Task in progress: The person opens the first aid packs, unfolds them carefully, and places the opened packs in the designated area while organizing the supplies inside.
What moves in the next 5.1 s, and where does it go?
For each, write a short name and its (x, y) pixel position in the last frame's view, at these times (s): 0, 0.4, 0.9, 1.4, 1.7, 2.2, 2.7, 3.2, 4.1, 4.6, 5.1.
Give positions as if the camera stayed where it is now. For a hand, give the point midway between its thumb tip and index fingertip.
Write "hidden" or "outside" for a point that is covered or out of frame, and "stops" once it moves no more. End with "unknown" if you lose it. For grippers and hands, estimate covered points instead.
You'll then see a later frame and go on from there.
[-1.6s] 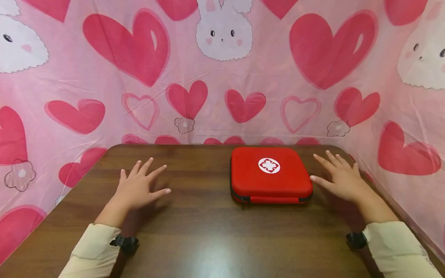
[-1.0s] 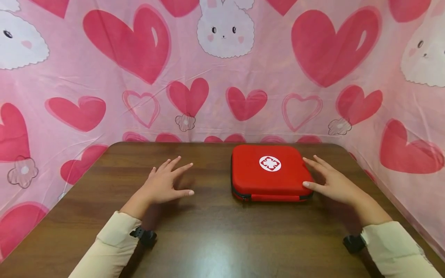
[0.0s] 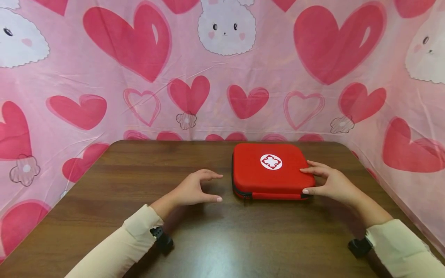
left hand: (222, 189) (232, 201) (243, 201) (233, 200) (225, 189) (223, 171) (225, 171) (231, 180) (221, 172) (220, 171) (223, 183)
right hand: (304, 182) (302, 181) (301, 181) (301, 181) (301, 181) (301, 182) (304, 174) (300, 163) (298, 165) (297, 161) (295, 165)

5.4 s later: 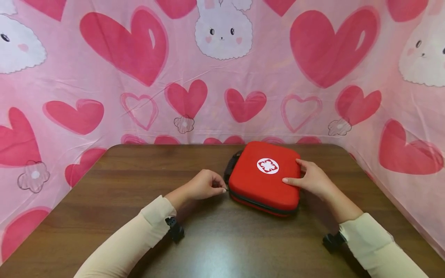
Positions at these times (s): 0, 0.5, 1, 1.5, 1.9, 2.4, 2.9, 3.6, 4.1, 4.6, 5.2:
left hand: (224, 193) (222, 187) (222, 177) (223, 176) (223, 182) (225, 187) (214, 176) (211, 177) (214, 185) (215, 190) (211, 182)
right hand: (291, 170) (290, 170) (287, 169) (286, 168) (285, 172) (281, 175) (280, 178) (290, 174) (291, 167) (288, 171) (288, 170)

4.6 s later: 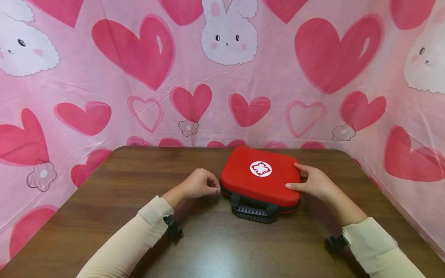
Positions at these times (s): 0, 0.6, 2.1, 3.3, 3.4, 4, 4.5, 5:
left hand: (218, 193) (214, 185) (217, 185) (212, 174) (212, 172) (212, 171) (215, 181) (222, 192)
right hand: (291, 175) (292, 175) (291, 171) (290, 174) (289, 174) (289, 171) (291, 166) (287, 169)

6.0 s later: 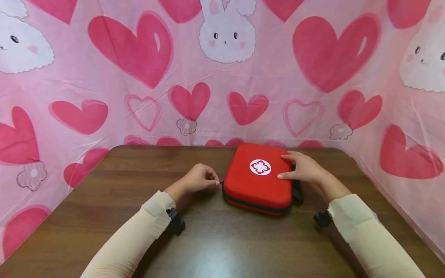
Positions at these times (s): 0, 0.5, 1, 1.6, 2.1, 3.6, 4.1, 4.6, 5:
red zippered first aid case: (259, 178) (265, 179) (266, 179) (267, 179) (266, 179) (264, 173) (265, 171) (263, 170) (261, 169)
left hand: (218, 186) (224, 196) (228, 189) (263, 190) (272, 197) (281, 180) (277, 177) (266, 169) (258, 164)
right hand: (282, 167) (286, 172) (291, 171) (302, 174) (304, 178) (293, 156) (296, 149) (295, 162) (294, 184)

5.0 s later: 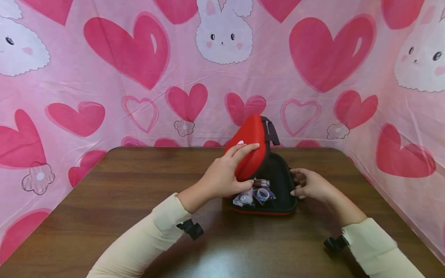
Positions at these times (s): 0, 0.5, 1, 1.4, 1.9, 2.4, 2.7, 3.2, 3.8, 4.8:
red zippered first aid case: (259, 170) (255, 170) (248, 172) (243, 172) (237, 175) (233, 178) (231, 180) stops
left hand: (256, 165) (239, 161) (221, 159) (209, 162) (183, 163) (166, 166) (163, 174) (166, 183) (169, 175) (211, 170)

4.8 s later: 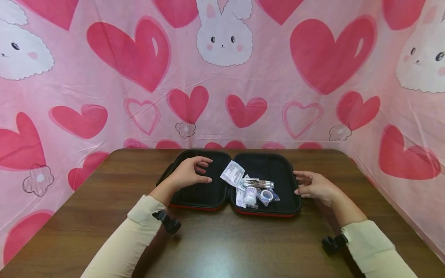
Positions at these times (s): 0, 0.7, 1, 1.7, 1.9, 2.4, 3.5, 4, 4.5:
flat white sealed medical packet: (234, 175) (234, 173) (227, 172) (206, 173) (200, 172) (191, 168) (173, 163) (179, 162) (180, 162)
left hand: (212, 171) (227, 179) (221, 175) (200, 166) (193, 162) (182, 160) (165, 156) (172, 155) (173, 155)

